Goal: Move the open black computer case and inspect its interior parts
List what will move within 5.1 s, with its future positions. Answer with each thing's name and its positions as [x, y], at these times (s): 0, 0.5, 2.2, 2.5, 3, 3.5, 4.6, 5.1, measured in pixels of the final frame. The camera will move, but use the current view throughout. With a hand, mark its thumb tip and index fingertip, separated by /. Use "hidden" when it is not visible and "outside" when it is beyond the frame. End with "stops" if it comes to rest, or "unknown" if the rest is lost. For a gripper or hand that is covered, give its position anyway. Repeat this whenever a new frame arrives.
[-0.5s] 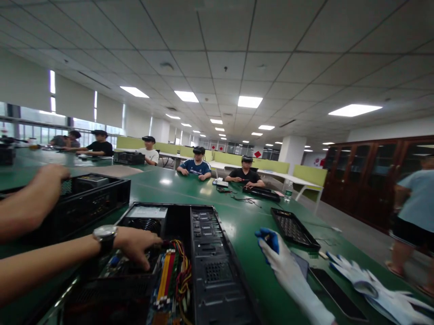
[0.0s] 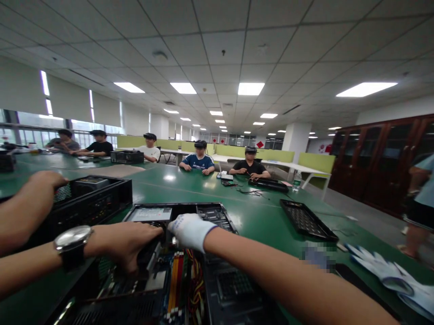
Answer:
open black computer case: [173, 266] [171, 257] [107, 228] [154, 181] stops
left hand: [135, 275]/[163, 243] [110, 286]/[149, 247] [130, 255]/[136, 236] [164, 234]/[167, 222] [199, 260]/[204, 249] [198, 261]/[204, 254] [201, 263]/[206, 256] [203, 264]/[208, 257]
right hand: [174, 244]/[169, 237] [146, 221]/[151, 223] [174, 210]/[172, 202] [171, 242]/[167, 238] [240, 252]/[238, 234] [237, 242]/[234, 237] [234, 254]/[230, 246] [233, 249]/[233, 242]

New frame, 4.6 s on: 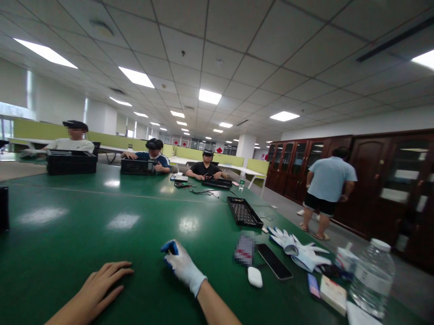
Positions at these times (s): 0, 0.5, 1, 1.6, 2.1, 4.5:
open black computer case: [138, 167] [138, 167] [138, 167] [138, 167] [138, 167] outside
left hand: [121, 282]/[132, 271] [123, 282]/[133, 271] [118, 289]/[132, 276] [116, 292]/[131, 278] [113, 296]/[130, 279] outside/[82, 295]
right hand: [167, 259]/[163, 250] [166, 254]/[168, 245] [171, 251]/[176, 237] [170, 250]/[167, 243] [169, 251]/[171, 237] [183, 280]/[180, 275]

